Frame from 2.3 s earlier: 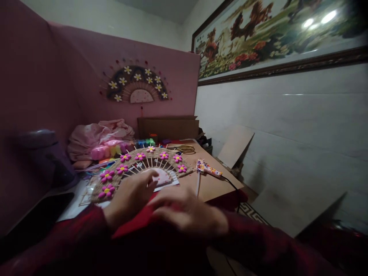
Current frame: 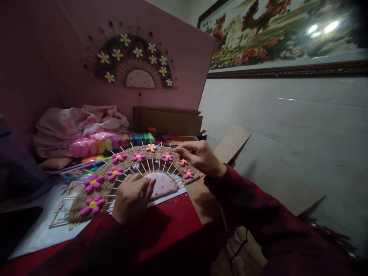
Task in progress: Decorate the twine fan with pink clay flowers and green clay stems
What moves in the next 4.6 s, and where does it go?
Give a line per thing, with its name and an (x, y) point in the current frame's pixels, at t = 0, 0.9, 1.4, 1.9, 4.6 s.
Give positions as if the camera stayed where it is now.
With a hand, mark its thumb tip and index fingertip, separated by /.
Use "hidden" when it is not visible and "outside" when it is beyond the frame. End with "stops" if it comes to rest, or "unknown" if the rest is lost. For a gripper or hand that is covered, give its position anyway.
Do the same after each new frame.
left hand: (153, 182)/(149, 192) (152, 182)/(151, 189) (136, 172)/(138, 181) (117, 155)/(118, 169) (196, 167)/(183, 160)
right hand: (176, 150)/(175, 156) (152, 169)/(152, 172) (169, 155)/(164, 159) (175, 148)/(171, 153) (182, 136)/(178, 136)

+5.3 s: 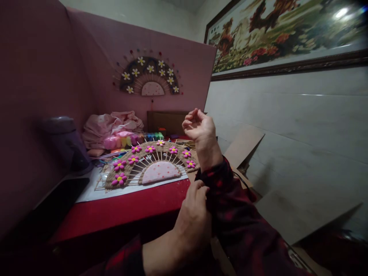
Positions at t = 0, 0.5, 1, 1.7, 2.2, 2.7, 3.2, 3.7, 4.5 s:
left hand: (201, 202)/(214, 186) (227, 206)/(225, 195) (228, 195)/(224, 188) (218, 205)/(224, 198) (201, 182)/(203, 186) (134, 114)/(134, 118) (143, 135)/(144, 139) (173, 172)/(168, 180) (178, 178)/(173, 185)

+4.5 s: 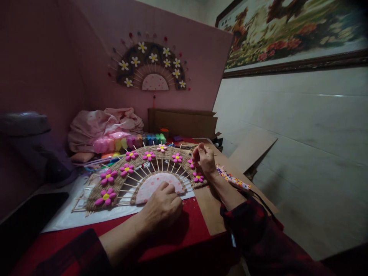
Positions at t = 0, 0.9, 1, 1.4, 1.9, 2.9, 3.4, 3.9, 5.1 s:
left hand: (183, 201)/(176, 210) (186, 181)/(186, 176) (190, 176)/(190, 171) (197, 177)/(194, 164) (197, 178)/(195, 165) (195, 184)/(190, 188) (186, 179)/(184, 183) (170, 161)/(166, 164) (179, 171)/(170, 161)

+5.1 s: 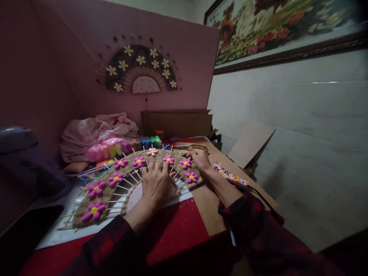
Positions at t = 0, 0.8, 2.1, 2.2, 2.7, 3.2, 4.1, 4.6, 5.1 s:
left hand: (174, 173)/(166, 164) (174, 173)/(167, 164) (174, 173)/(166, 169) (174, 173)/(167, 169) (174, 173)/(167, 165) (174, 173)/(168, 165) (170, 172)/(170, 175) (173, 175)/(170, 178) (151, 176)/(146, 175)

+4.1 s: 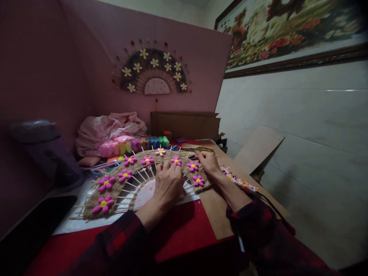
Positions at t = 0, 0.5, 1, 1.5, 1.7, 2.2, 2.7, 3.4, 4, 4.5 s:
twine fan with pink flowers: (149, 172) (149, 172) (149, 172) (153, 170) (153, 170) (152, 164) (153, 166) stops
left hand: (179, 171)/(179, 175) (181, 175)/(179, 178) (160, 173)/(156, 173) (161, 173)/(157, 175) (162, 173)/(158, 178) (161, 170)/(157, 171) (164, 170)/(158, 167) (174, 200)/(164, 164) (176, 193)/(165, 165) (179, 191)/(166, 167)

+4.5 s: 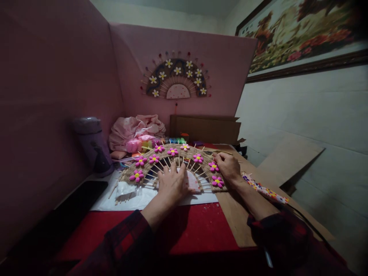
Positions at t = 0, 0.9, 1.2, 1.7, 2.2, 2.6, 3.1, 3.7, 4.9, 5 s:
bag of light pink clay: (135, 143) (135, 143) (135, 143) (146, 135) (156, 127) (189, 149) (197, 162) (197, 167) (134, 144) (134, 146)
left hand: (197, 189)/(185, 164) (167, 146)/(168, 151) (135, 114)/(137, 121) unknown
right hand: (214, 153)/(215, 162) (215, 152)/(215, 160) (214, 152)/(215, 160) (214, 151)/(214, 160) (214, 151)/(215, 159) (214, 151)/(213, 157) (209, 156)/(205, 165) (207, 163)/(211, 171) (212, 155)/(211, 159) (214, 152)/(213, 157)

